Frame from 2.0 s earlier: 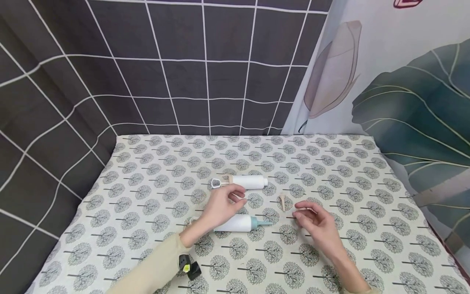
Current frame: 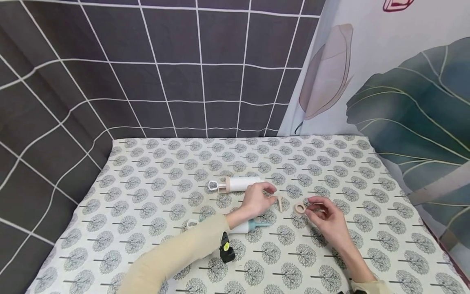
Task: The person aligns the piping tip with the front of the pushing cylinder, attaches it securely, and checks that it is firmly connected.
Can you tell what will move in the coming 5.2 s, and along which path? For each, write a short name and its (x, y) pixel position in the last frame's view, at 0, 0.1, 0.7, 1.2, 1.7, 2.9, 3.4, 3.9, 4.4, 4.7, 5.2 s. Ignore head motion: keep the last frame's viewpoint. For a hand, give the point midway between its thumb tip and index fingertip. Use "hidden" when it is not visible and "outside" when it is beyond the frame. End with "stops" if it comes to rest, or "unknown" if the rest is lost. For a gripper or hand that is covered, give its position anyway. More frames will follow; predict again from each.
right hand: (312, 209) (311, 209) (309, 208) (306, 209) (305, 210) (302, 210) (303, 211) (304, 210) (304, 210) (302, 211) (296, 211)

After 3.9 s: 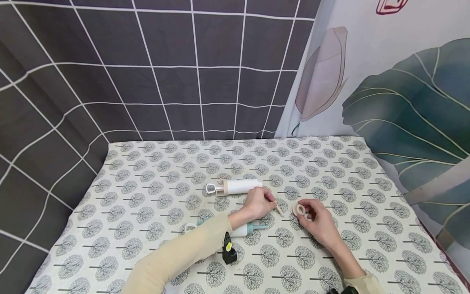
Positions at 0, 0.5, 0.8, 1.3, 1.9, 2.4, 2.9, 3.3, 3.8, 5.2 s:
beige piping tip: (278, 208) (277, 207) (276, 206) (274, 204) (271, 202) (269, 203) (266, 203) (267, 204) (272, 205) (278, 210)
beige coupler ring: (299, 210) (298, 210) (296, 210) (291, 210) (286, 208) (279, 207) (274, 205) stops
left hand: (279, 205) (275, 204) (273, 203) (270, 202) (267, 202) (264, 202) (263, 203) (265, 205) (268, 207) (270, 209)
right hand: (303, 212) (302, 212) (300, 212) (294, 212) (288, 212) (282, 212) (277, 210) stops

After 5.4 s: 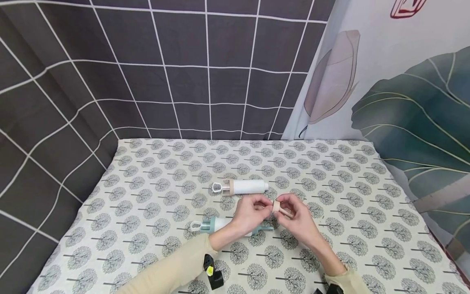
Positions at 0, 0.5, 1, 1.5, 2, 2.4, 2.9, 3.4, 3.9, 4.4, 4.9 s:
left hand: (276, 210) (275, 207) (272, 206) (256, 187) (249, 178) (247, 179) (247, 184) (247, 186) (245, 187) (244, 191) (243, 196)

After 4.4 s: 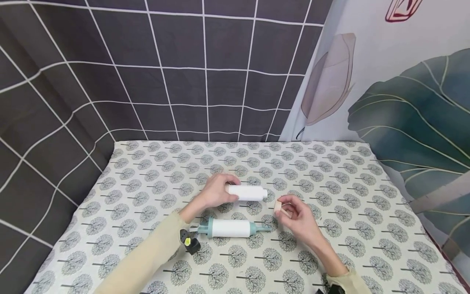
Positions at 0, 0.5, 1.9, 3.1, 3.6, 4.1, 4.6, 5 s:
beige piping tip: (284, 212) (283, 210) (279, 206) stops
beige coupler ring: (278, 207) (277, 204) (270, 203) stops
left hand: (242, 193) (241, 198) (239, 203) stops
right hand: (281, 211) (280, 208) (273, 207) (271, 205) (271, 205) (272, 204) (272, 204) (272, 208)

